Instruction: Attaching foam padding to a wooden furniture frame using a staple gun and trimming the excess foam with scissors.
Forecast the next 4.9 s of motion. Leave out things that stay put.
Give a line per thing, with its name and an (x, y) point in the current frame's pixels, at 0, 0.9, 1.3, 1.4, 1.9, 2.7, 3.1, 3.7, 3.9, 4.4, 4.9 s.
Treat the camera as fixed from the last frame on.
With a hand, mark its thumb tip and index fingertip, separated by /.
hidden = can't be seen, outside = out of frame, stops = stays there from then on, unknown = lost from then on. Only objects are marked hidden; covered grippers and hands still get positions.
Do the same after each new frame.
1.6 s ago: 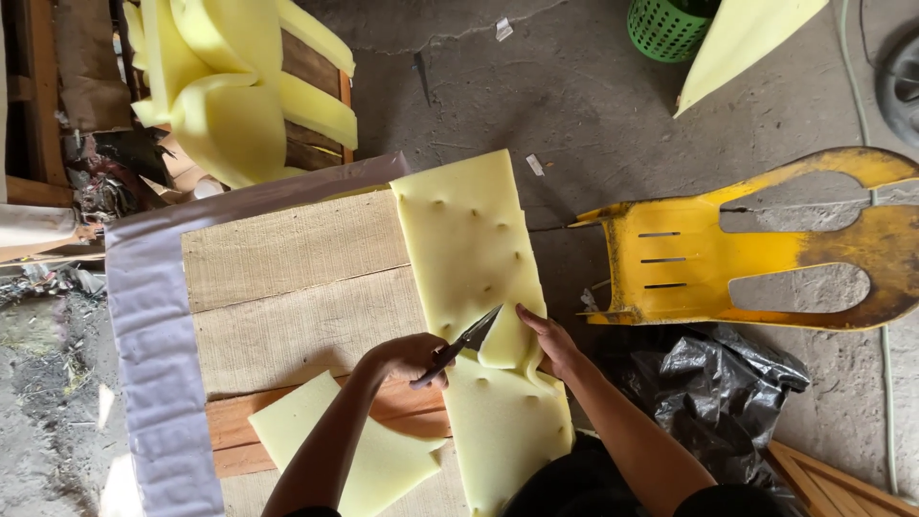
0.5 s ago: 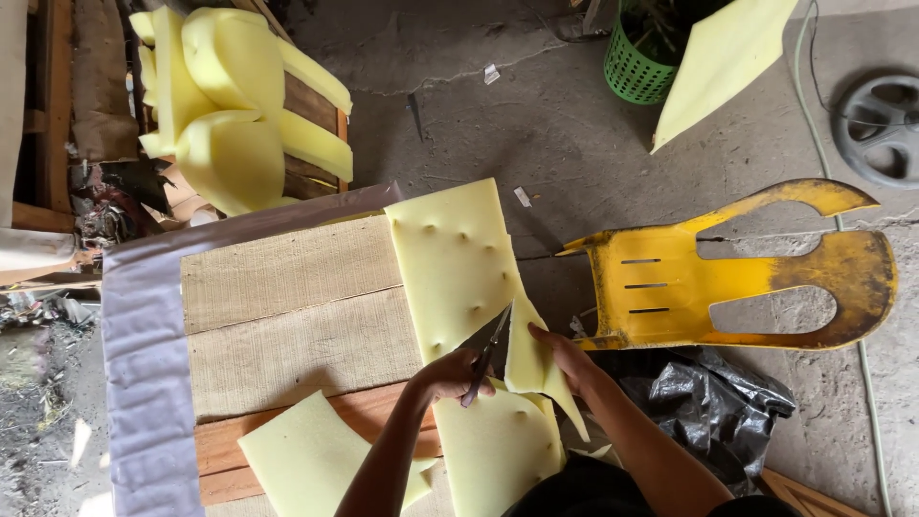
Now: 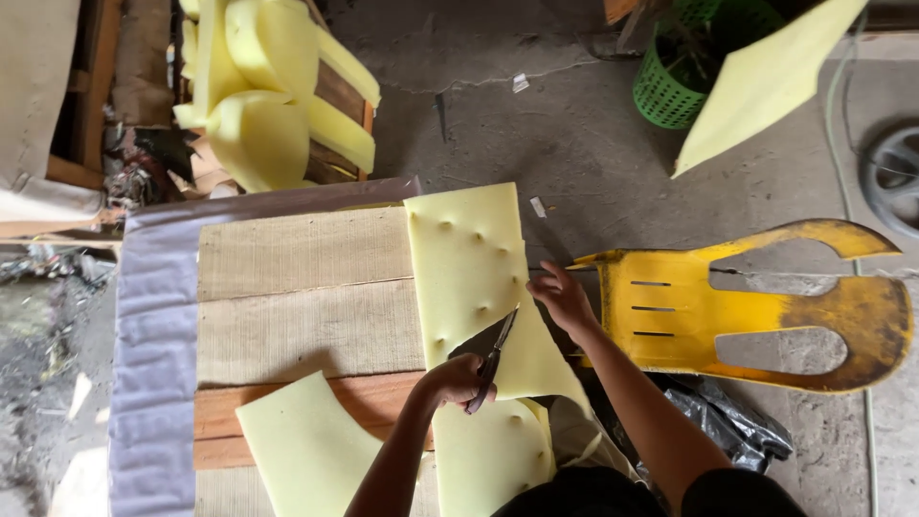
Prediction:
large metal scissors: (492, 362) (500, 336) (519, 332) (520, 332) (531, 331) (531, 312) (537, 297) (543, 272) (544, 267) (537, 247) (529, 233)
curved pale yellow foam offcut: (534, 365) (531, 355) (556, 349) (560, 348) (572, 346) (572, 306) (568, 267) (563, 230) (564, 225) (566, 213) (564, 209)
left hand: (499, 404)/(488, 385) (503, 375)/(500, 344) (529, 370)/(526, 349) (531, 370)/(529, 349) (547, 362)/(541, 338) (554, 338)/(538, 319) (570, 314)/(553, 305) (576, 282)/(559, 286) (579, 271)/(560, 280) (581, 238)/(563, 252) (566, 221)/(553, 233)
right hand: (526, 282)/(545, 265) (532, 297)/(543, 256) (537, 293)/(525, 258) (538, 291)/(524, 259) (543, 291)/(521, 263) (513, 238)/(521, 243) (509, 223)/(524, 228) (502, 217)/(518, 207) (504, 219)/(515, 209) (509, 220)/(522, 216) (514, 219)/(523, 217)

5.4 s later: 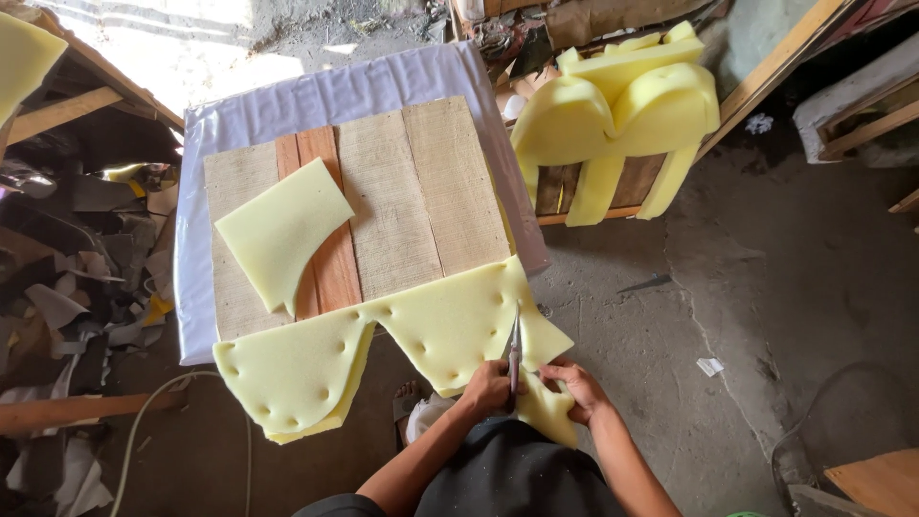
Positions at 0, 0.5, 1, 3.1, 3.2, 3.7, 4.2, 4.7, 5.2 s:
large metal scissors: (514, 356) (520, 352) (523, 326) (405, 415) (423, 413) (468, 401) (465, 399) (449, 399) (434, 420)
curved pale yellow foam offcut: (547, 404) (550, 394) (555, 388) hidden (632, 333) (614, 300) (606, 314) (595, 292) (609, 234)
left hand: (528, 388)/(519, 385) (531, 379)/(526, 378) (537, 345)/(536, 351) (433, 424)/(422, 416) (451, 427)/(440, 415) (493, 401)/(483, 398) (495, 403)/(487, 403) (482, 410)/(473, 410) (468, 424)/(457, 430)
right hand: (538, 367)/(541, 371) (551, 342)/(551, 354) (560, 344)/(564, 358) unknown

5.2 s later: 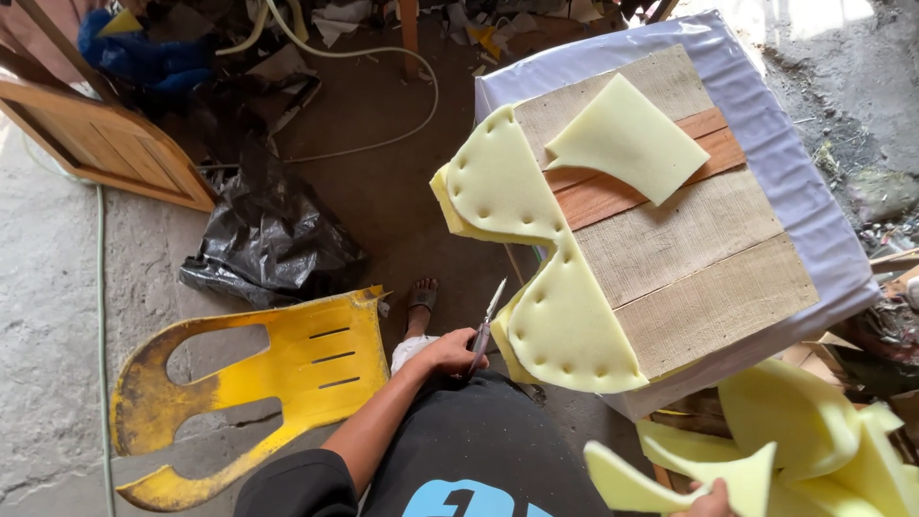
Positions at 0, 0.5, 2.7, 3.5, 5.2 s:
large metal scissors: (484, 330) (457, 336) hidden outside outside
curved pale yellow foam offcut: (682, 485) (825, 376) (400, 33) outside outside
left hand: (487, 365)/(477, 354) (468, 370)/(460, 360) (290, 19)/(310, 32) outside outside
right hand: (719, 478)/(692, 482) (816, 369)/(809, 368) outside outside outside

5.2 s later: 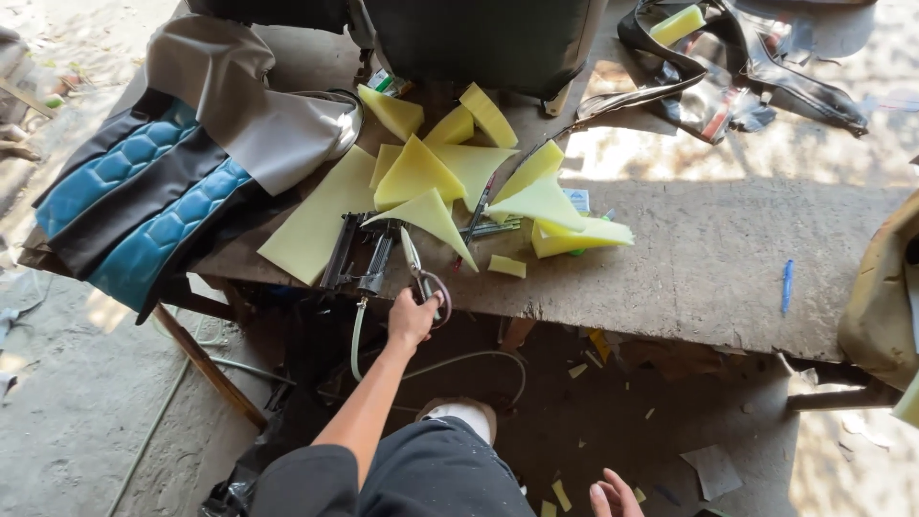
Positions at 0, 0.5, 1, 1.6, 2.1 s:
large metal scissors: (422, 277) (278, 250) (267, 228) (317, 168) (327, 159)
long flat yellow foam sheet: (319, 220) (319, 220) (319, 220) (319, 220) (321, 171)
left hand: (442, 297)/(426, 302) (314, 268)/(283, 273) (282, 246)/(268, 246) (314, 183)/(304, 180) (321, 171)/(311, 156)

